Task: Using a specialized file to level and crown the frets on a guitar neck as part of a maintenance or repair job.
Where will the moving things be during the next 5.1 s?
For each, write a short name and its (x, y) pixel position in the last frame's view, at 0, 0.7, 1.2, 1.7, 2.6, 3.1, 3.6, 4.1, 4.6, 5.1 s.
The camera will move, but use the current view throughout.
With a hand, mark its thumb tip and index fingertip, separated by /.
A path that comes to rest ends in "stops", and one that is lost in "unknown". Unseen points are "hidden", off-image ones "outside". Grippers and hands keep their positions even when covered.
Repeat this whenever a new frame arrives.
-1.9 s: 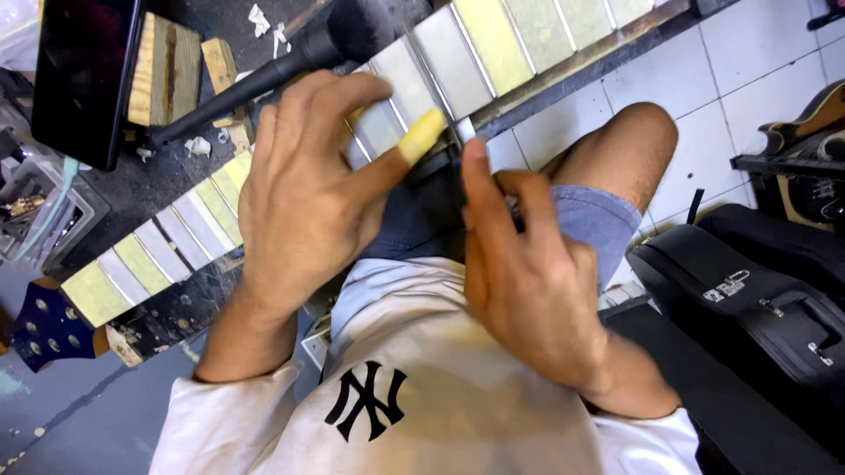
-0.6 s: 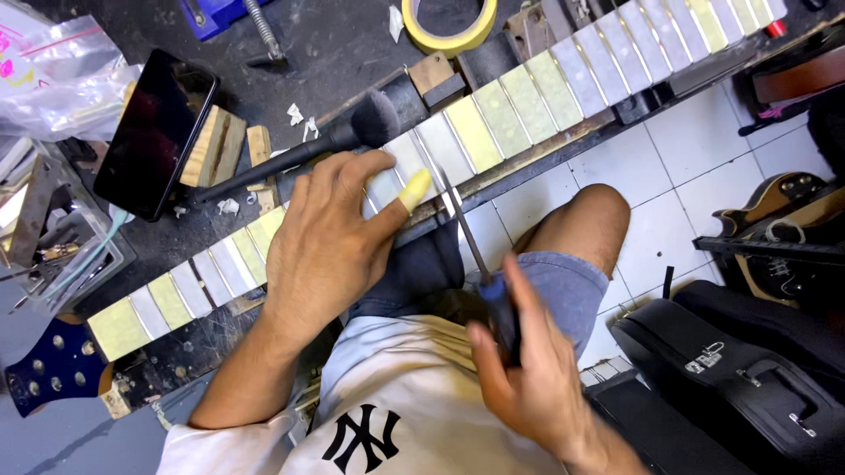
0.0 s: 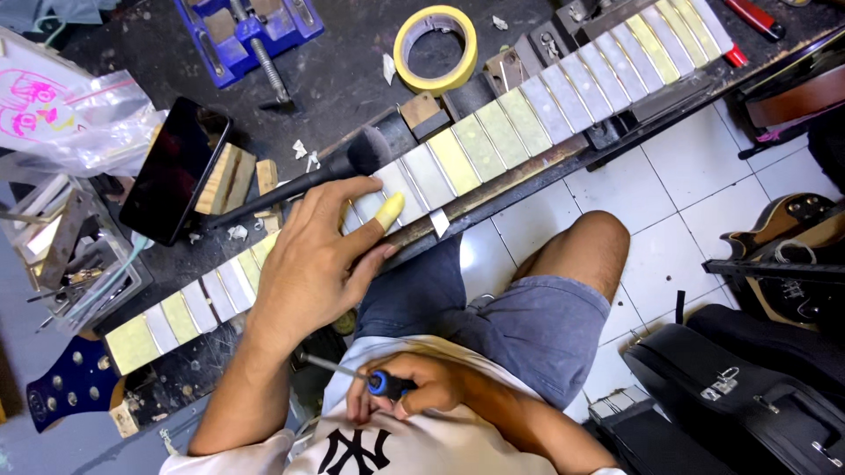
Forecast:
fret file with blue and black handle: (375, 383) (366, 379) (396, 384) (503, 297) (473, 286) (447, 246) (464, 275) (473, 283) (460, 251) (448, 247)
left hand: (393, 247)/(385, 232) (394, 239)/(389, 224) (395, 236)/(389, 218) (407, 247)/(394, 205) (384, 246)/(411, 227) (401, 229)/(409, 230) (397, 225)/(419, 226) (401, 221)/(415, 211) (400, 223)/(422, 218) (397, 224)/(414, 219)
right hand: (387, 421)/(392, 415) (390, 411)/(379, 406) (402, 422)/(397, 420) (522, 342)/(516, 289) (494, 321)/(490, 276) (469, 287)/(469, 240) (482, 315)/(481, 269) (483, 327)/(473, 285) (481, 293)/(479, 248) (469, 305)/(461, 253)

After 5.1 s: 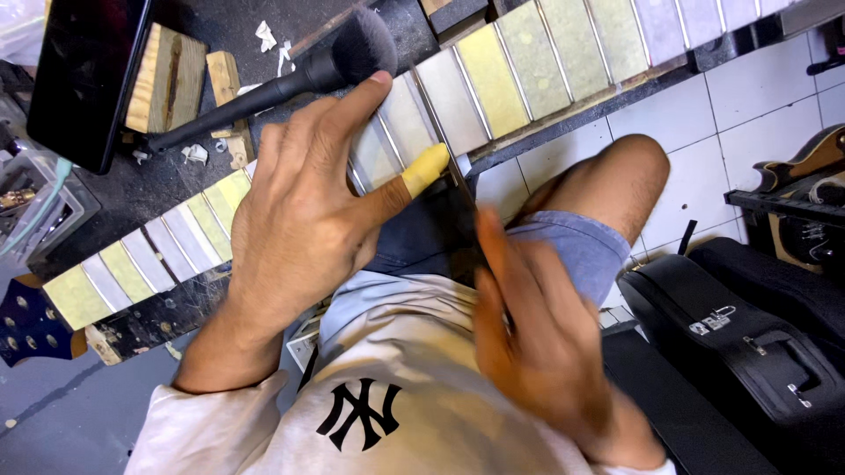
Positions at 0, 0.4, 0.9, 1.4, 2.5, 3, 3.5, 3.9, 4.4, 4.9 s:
fret file with blue and black handle: (469, 207) (454, 162) (461, 181) (466, 190) (464, 194) (484, 213) (486, 255) (473, 187) (491, 262) (489, 257)
left hand: (402, 173)/(426, 168) (396, 178)/(424, 171) (392, 174)/(421, 168) (392, 173)/(422, 162) (402, 178)/(402, 187) (393, 163)/(405, 157) (412, 174)/(415, 179) (401, 173)/(420, 175) (381, 170)/(420, 168) (392, 176)/(408, 184)
right hand: (487, 282)/(486, 219) (472, 249)/(471, 166) (483, 246)/(479, 180) (491, 262)/(495, 192) (474, 269)/(496, 193) (491, 279)/(505, 208) (491, 304)/(502, 259) (483, 247)/(480, 190) (505, 314)/(503, 277) (503, 309)/(502, 270)

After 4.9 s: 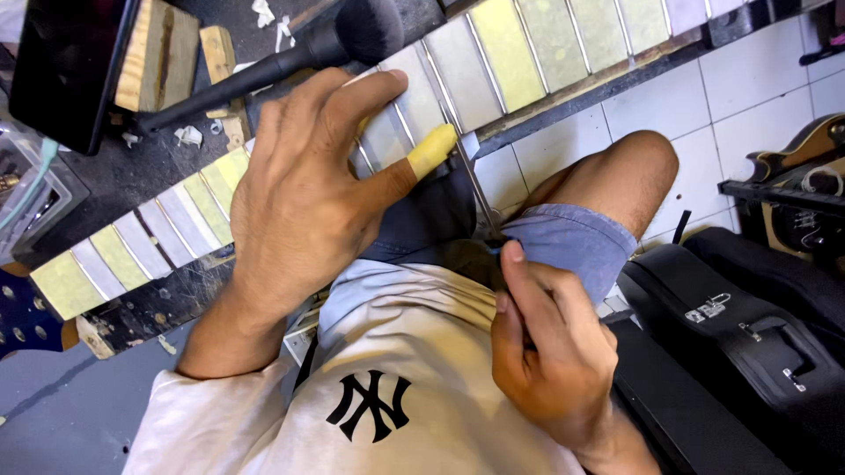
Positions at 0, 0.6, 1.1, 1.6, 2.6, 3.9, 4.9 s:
fret file with blue and black handle: (498, 239) (463, 167) (461, 143) (506, 266) (463, 134) (519, 224) (506, 242)
left hand: (399, 156)/(416, 164) (405, 151)/(417, 151) (391, 159)/(418, 153) (419, 171)/(408, 161) (406, 146)/(395, 165) (404, 146)/(374, 179) (386, 157)/(425, 161)
right hand: (513, 292)/(512, 252) (478, 239)/(478, 175) (481, 213)/(483, 135) (534, 300)/(531, 250) (498, 218)/(491, 154) (551, 267)/(545, 208) (525, 285)/(519, 243)

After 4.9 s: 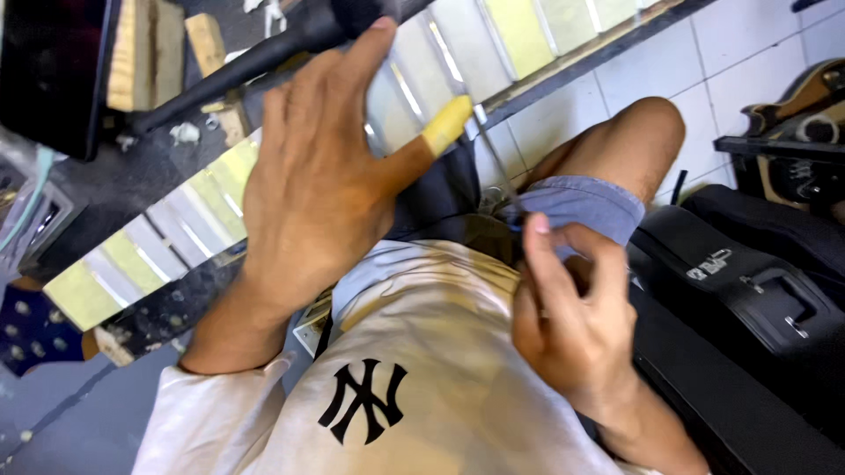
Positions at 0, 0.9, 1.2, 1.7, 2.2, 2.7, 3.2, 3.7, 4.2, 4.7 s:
fret file with blue and black handle: (519, 215) (486, 156) (478, 148) (461, 122) (470, 97) (632, 181) (569, 124) (573, 133) (570, 131) (566, 148)
left hand: (392, 141)/(432, 141) (374, 152)/(439, 123) (383, 148)/(440, 128) (369, 143)/(426, 87) (374, 141)/(405, 107) (428, 132)/(387, 70) (412, 131)/(395, 37) (415, 140)/(397, 42) (420, 132)/(399, 41) (428, 138)/(412, 101)
right hand: (541, 256)/(533, 214) (501, 224)/(502, 158) (508, 217)/(494, 160) (488, 209)/(482, 116) (484, 177)/(489, 80) (574, 194)/(729, 115) (498, 118)/(484, 96) (501, 128)/(494, 92) (509, 113)/(496, 89) (507, 134)/(519, 71)

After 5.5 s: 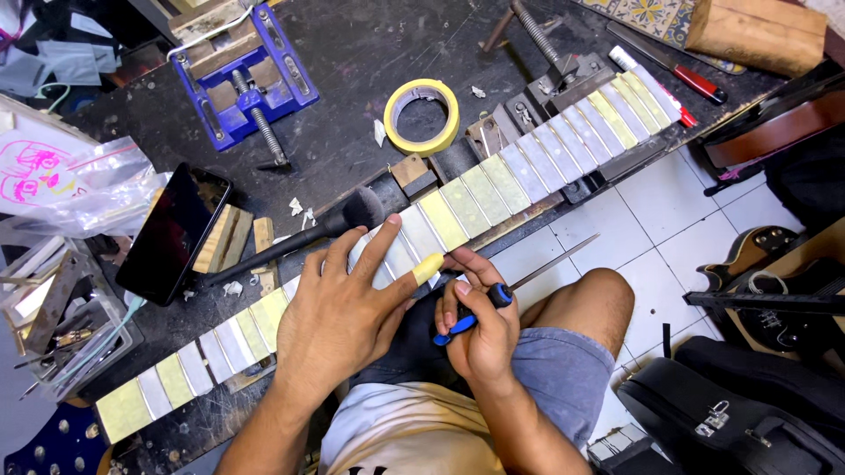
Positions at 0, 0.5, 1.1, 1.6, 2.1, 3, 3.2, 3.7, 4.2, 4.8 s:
left hand: (407, 301)/(425, 267) (412, 296)/(417, 276) (405, 302)/(424, 273) (416, 293)/(412, 282) (400, 282)/(401, 247) (396, 288)/(403, 247) (394, 284)/(398, 254) (394, 277)/(397, 252) (398, 284)/(403, 244) (401, 283)/(403, 247)
right hand: (459, 285)/(454, 252) (459, 285)/(452, 255) (463, 286)/(455, 256) (466, 286)/(467, 277) (455, 294)/(447, 261) (453, 290)/(441, 264) (454, 292)/(443, 266) (461, 290)/(457, 283) (463, 300)/(453, 261) (456, 302)/(453, 257)

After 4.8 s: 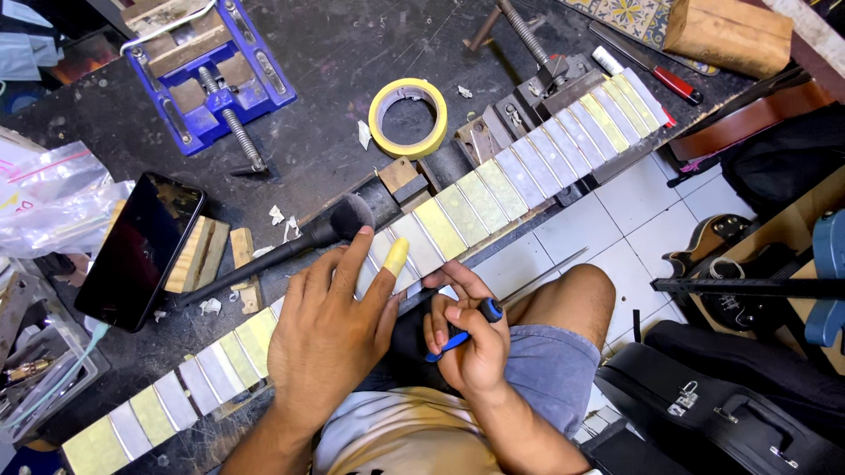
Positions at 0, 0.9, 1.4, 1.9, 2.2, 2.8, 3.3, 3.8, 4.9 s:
fret file with blue and black handle: (491, 309) (489, 338) (497, 304) (497, 308) (497, 303) (496, 295) (494, 306) (493, 307) (488, 295)
right hand: (448, 312)/(443, 265) (441, 337)/(427, 310) (451, 309)/(450, 259) (454, 310)/(446, 265) (454, 308)/(446, 267) (455, 300)/(446, 274) (453, 314)/(442, 270) (452, 316)/(442, 273) (441, 271)/(439, 274)

